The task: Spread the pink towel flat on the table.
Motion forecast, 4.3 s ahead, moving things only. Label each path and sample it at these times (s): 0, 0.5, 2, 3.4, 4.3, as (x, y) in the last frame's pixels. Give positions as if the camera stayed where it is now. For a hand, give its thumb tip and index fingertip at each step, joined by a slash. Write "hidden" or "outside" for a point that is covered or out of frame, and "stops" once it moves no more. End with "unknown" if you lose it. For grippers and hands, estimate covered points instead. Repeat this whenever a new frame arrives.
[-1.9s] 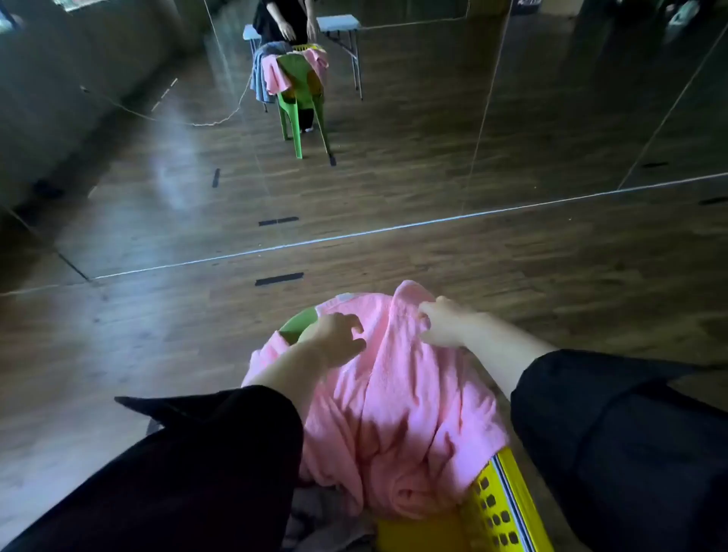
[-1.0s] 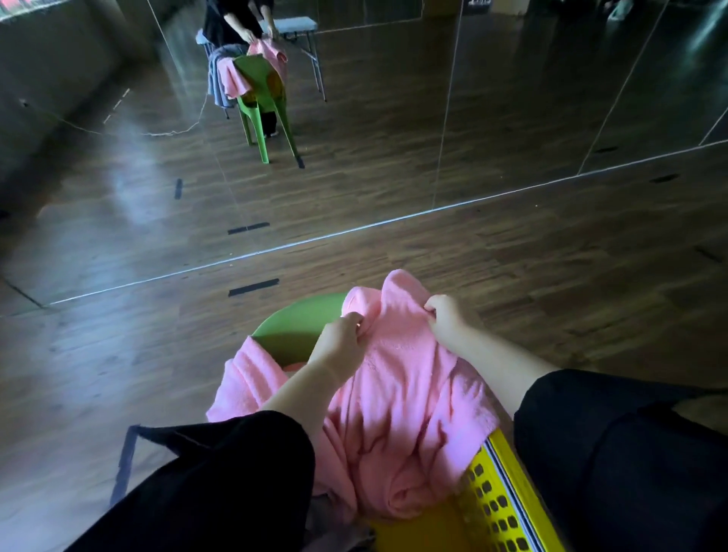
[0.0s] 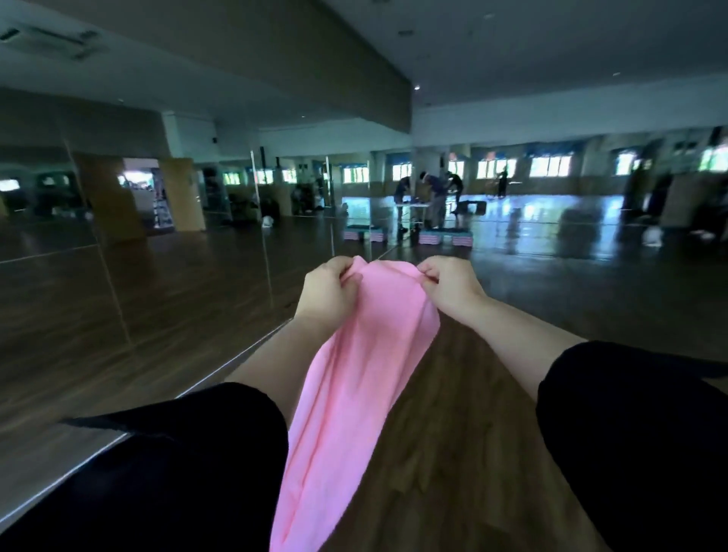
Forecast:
pink towel: (353, 393) (566, 362) (622, 310) (592, 292) (573, 271)
left hand: (354, 277)/(356, 266) (569, 245)/(569, 245) (629, 244)/(632, 246) (595, 218)/(603, 210) (572, 201)/(564, 216)
right hand: (426, 278)/(416, 277) (644, 248)/(643, 255) (650, 235)/(645, 234) (629, 224)/(626, 222) (614, 195)/(616, 200)

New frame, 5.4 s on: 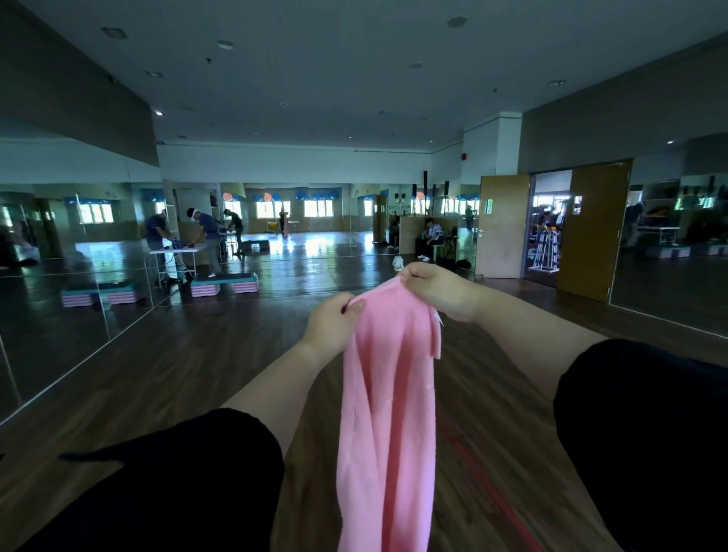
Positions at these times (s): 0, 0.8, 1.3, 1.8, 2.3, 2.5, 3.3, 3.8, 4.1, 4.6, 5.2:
pink towel: (389, 427) (412, 412) (403, 414) (414, 406) (424, 411) (441, 411) (488, 397) (617, 423) outside outside hidden
left hand: (360, 300)/(356, 319) (401, 286)/(379, 305) (364, 277)/(360, 289) (344, 291)/(339, 306) (382, 291)/(361, 303) (381, 292)/(363, 301) (436, 241)/(437, 244) (618, 232)/(630, 232) outside unknown
right hand: (399, 275)/(400, 289) (442, 259)/(442, 265) (456, 274)/(450, 273) (488, 263)/(485, 267) (536, 256)/(528, 259) (568, 263)/(559, 267) (637, 252)/(631, 252) outside outside unknown

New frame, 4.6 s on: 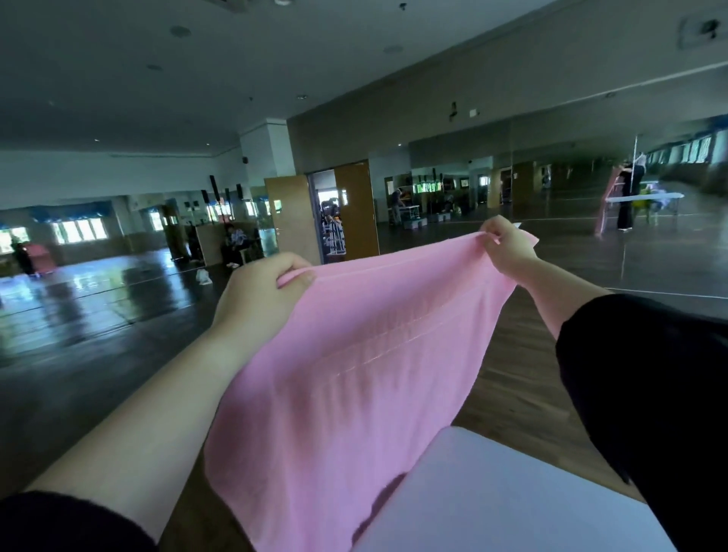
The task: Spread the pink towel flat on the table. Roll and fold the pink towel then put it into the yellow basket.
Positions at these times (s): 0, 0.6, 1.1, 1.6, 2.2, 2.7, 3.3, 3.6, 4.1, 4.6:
pink towel: (347, 387) (400, 380) (481, 399) (575, 427) outside outside outside outside outside outside
left hand: (309, 271)/(315, 274) (565, 259)/(573, 269) outside unknown
right hand: (487, 233)/(483, 233) (709, 202)/(690, 205) outside outside outside unknown

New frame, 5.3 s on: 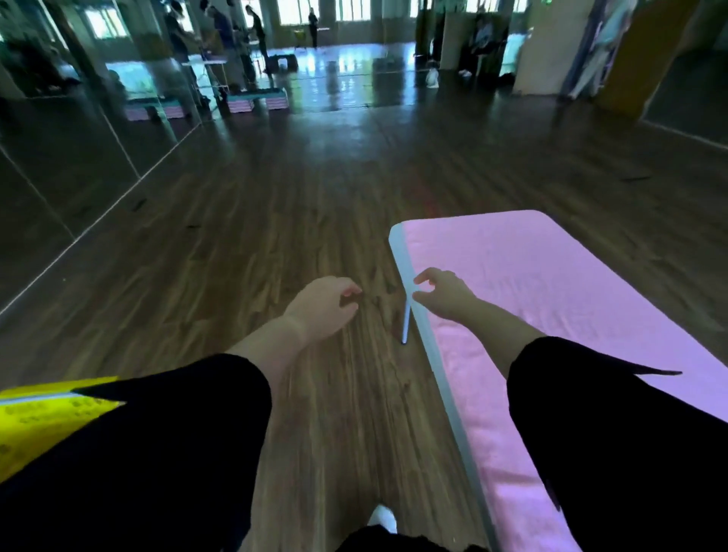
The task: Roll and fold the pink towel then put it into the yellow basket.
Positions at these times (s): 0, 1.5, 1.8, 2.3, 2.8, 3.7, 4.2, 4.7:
pink towel: (546, 330) (546, 330) (547, 362) (545, 360) (557, 380) (550, 376) (554, 379) (546, 358)
left hand: (354, 302)/(357, 290) (424, 234)/(442, 232) (413, 234)/(429, 232) (405, 235)/(422, 233) (430, 277)/(453, 280) (433, 319)/(450, 326) (455, 357)/(474, 361) (467, 381)/(494, 382)
right hand: (413, 292)/(417, 283) (434, 266)/(456, 266) (428, 264)/(447, 264) (425, 265)/(443, 265) (458, 349)/(487, 353) (469, 420)/(501, 429) (506, 469)/(535, 480) (489, 519)/(531, 538)

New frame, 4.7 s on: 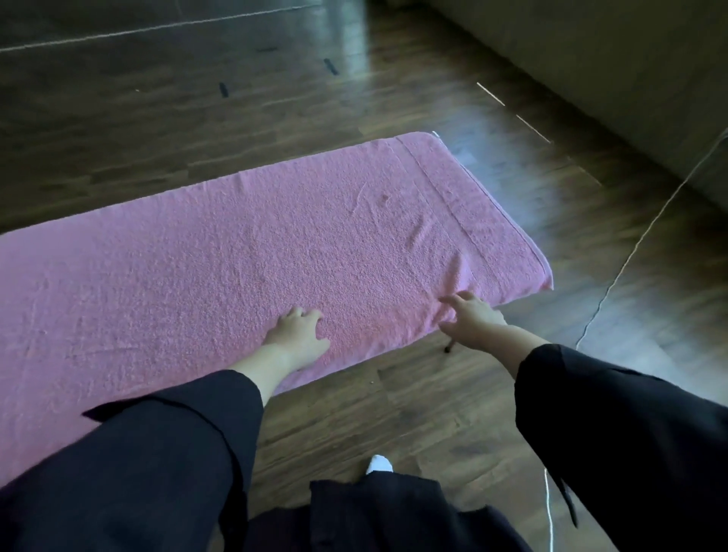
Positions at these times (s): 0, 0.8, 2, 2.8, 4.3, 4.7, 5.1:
pink towel: (250, 279) (375, 190) stops
left hand: (328, 338)/(320, 313) (594, 249)/(591, 235) (620, 122)/(612, 118) (503, 109)/(486, 107) (509, 206)/(486, 203) (528, 232)/(507, 237) (547, 253)/(530, 263)
right hand: (440, 323)/(438, 298) (661, 259)/(658, 246) (663, 116)/(654, 113) (507, 80)/(491, 81) (463, 150)/(456, 157) (466, 155)/(454, 162) (471, 158)/(458, 165)

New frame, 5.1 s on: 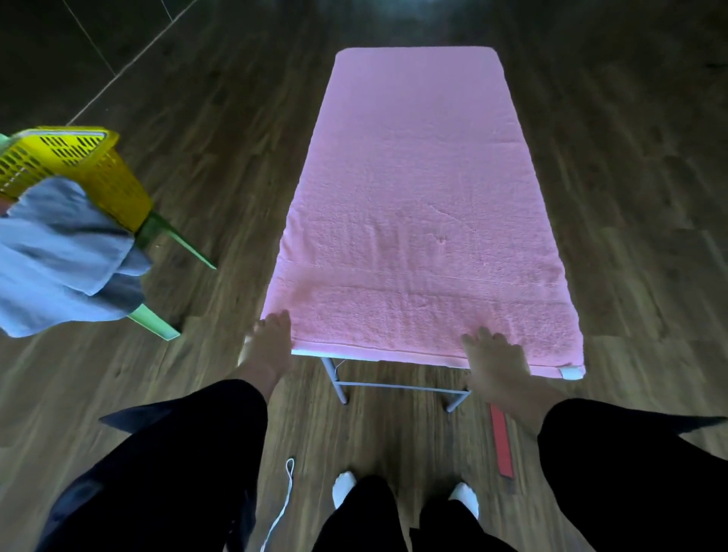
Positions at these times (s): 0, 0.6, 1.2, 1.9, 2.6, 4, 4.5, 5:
left hand: (282, 346)/(281, 308) (263, 349)/(279, 337) (255, 331)/(264, 333) (294, 320)/(307, 301) (363, 343)/(375, 322) (372, 344)/(377, 329) (399, 317)/(399, 301) (455, 335)/(460, 319)
right hand: (479, 371)/(468, 342) (433, 357)/(421, 332) (428, 333)/(435, 332) (422, 337)/(433, 340) (571, 366)/(561, 359) (578, 361)/(553, 348) (566, 328)/(560, 322) (591, 336)/(598, 343)

